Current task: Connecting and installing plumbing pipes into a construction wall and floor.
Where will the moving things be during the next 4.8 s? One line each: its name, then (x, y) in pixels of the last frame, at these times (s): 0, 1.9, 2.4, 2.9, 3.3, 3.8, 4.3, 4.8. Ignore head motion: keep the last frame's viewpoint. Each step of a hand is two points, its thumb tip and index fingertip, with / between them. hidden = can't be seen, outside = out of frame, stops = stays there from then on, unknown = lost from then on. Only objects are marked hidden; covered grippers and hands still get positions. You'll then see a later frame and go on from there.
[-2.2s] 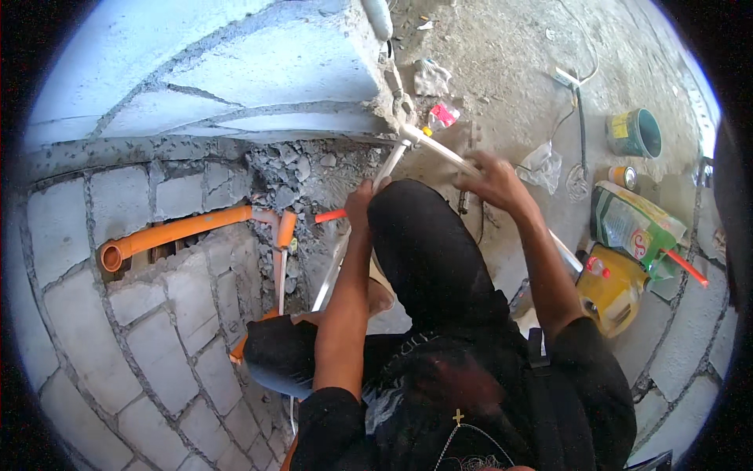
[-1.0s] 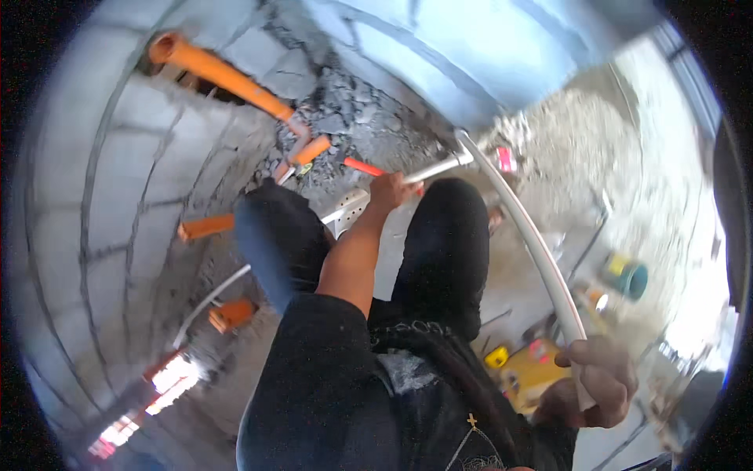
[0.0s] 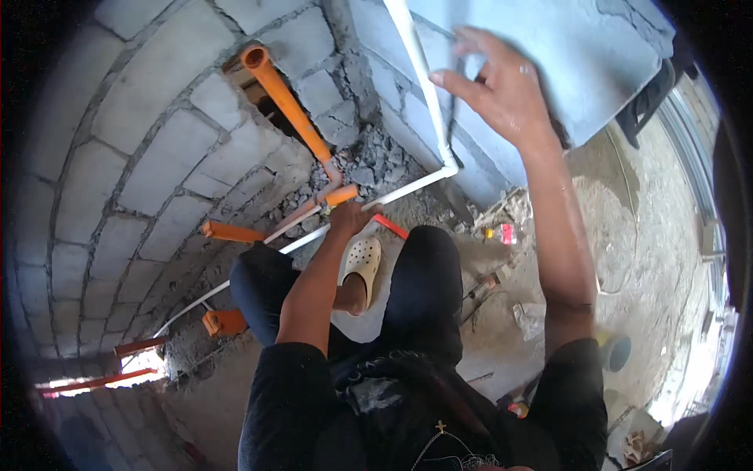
white L-shaped pipe assembly: (406, 190) (263, 194) (214, 169) (220, 166) (304, 188) (264, 187) (282, 186) (298, 201)
left hand: (387, 209)/(364, 217) (187, 260)/(194, 253) (153, 246)/(163, 238) (158, 235)/(166, 230) (191, 280)/(197, 272) (174, 276)/(176, 273) (200, 263)/(204, 261) (220, 267)/(225, 264)

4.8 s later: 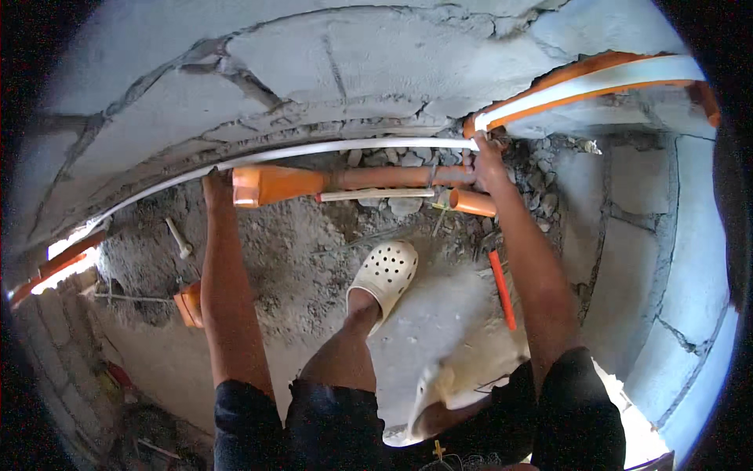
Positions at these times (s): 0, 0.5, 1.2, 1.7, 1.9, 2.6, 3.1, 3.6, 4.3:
white L-shaped pipe assembly: (394, 142) (375, 147) (383, 143) (387, 142) (392, 135) (420, 152) (437, 150) (423, 150) (405, 149)
left hand: (210, 164)/(218, 160) (197, 184)/(209, 179) (182, 208)/(184, 200) (419, 165)/(431, 128) (611, 132)/(650, 146) (602, 2)/(624, 15) (671, 66)/(675, 71) (653, 58)/(644, 41) (654, 66)/(652, 56)
right hand: (478, 131)/(469, 143) (438, 133)/(443, 128) (445, 133)/(452, 121) (448, 139)/(450, 136) (445, 133)/(443, 130) (416, 134)/(414, 136) (425, 132)/(423, 131) (431, 134)/(427, 137) (443, 140)/(450, 147)

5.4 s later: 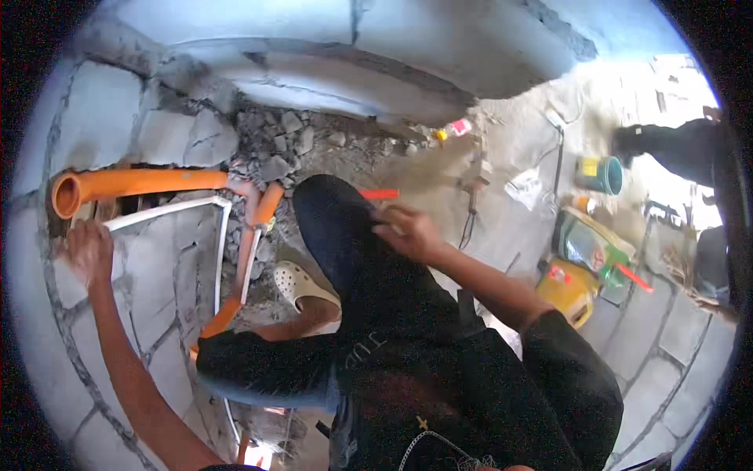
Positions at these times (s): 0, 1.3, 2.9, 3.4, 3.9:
white L-shaped pipe assembly: (222, 235) (180, 287) (203, 238) (202, 252) (206, 224)
left hand: (91, 225)/(86, 229) (99, 212)/(94, 206) (83, 217)/(76, 208) (93, 225)/(90, 220) (82, 225)/(80, 225)
right hand: (377, 233)/(375, 220) (264, 173)/(260, 168) (240, 180)/(240, 178) (236, 193)/(234, 194) (251, 184)/(238, 190)

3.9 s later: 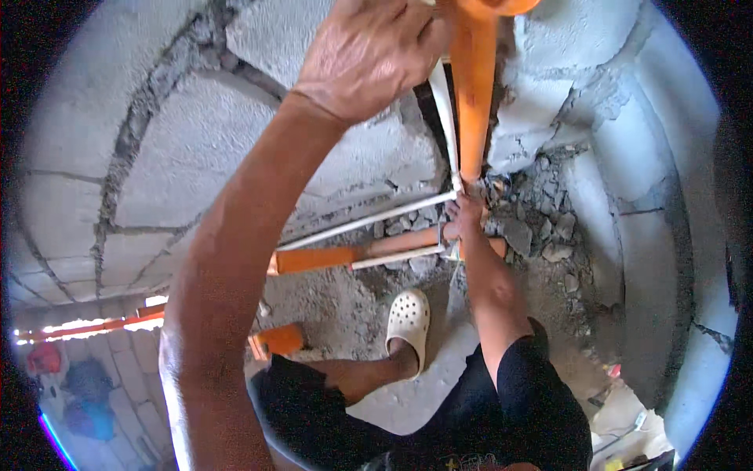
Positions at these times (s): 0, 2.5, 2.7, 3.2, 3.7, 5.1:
white L-shaped pipe assembly: (406, 208) (403, 216) (386, 223) (398, 226) (384, 229) (391, 233)
left hand: (391, 50)/(391, 46) (384, 80)/(386, 71) (379, 83)/(376, 71) (388, 75)/(385, 70) (387, 72)/(388, 62) (389, 71)/(393, 59)
right hand: (441, 212)/(425, 201) (427, 206)/(434, 218) (452, 159)/(448, 161) (465, 90)/(443, 73) (472, 76)/(447, 79) (457, 70)/(438, 79)

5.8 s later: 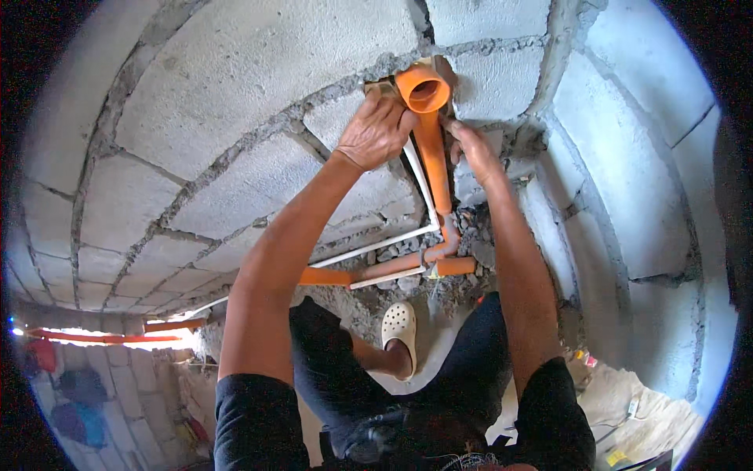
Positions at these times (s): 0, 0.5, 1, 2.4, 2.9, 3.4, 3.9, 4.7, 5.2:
gray concrete chunk: (484, 253) (484, 253) (484, 253) (484, 253) (484, 253) (484, 253) (482, 252) (483, 222) (463, 143)
left hand: (400, 121)/(407, 115) (402, 123)/(403, 117) (404, 125)/(407, 118) (432, 117)/(439, 80) (425, 108)/(453, 66) (446, 108)/(449, 67) (438, 118)/(426, 68) (420, 110)/(438, 75) (411, 119)/(434, 80)
right hand: (455, 123)/(444, 135) (455, 122)/(447, 143) (456, 123)/(442, 133) (454, 119)/(438, 117) (456, 114)/(444, 123) (485, 175)/(475, 173) (477, 269)/(482, 245) (490, 231)/(502, 217) (456, 169)/(473, 151)

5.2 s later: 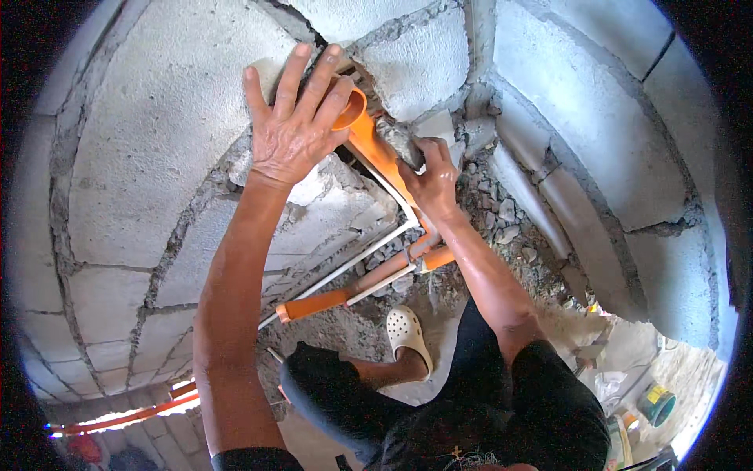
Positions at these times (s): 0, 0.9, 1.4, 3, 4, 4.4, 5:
flat pale block fragment: hidden hidden hidden hidden (506, 214) (419, 159) (396, 134)
left hand: (341, 131)/(349, 83) (347, 128)/(339, 85) (342, 130)/(347, 82) (335, 121)/(329, 77) (362, 106)/(338, 65) (341, 112)/(330, 73) (338, 129)/(337, 84)
right hand: (407, 164)/(419, 140) (390, 154)/(405, 138) (393, 155)/(406, 138) (504, 222)/(501, 207) (509, 216)/(510, 214) (422, 171)/(432, 158) (398, 148)/(409, 136)

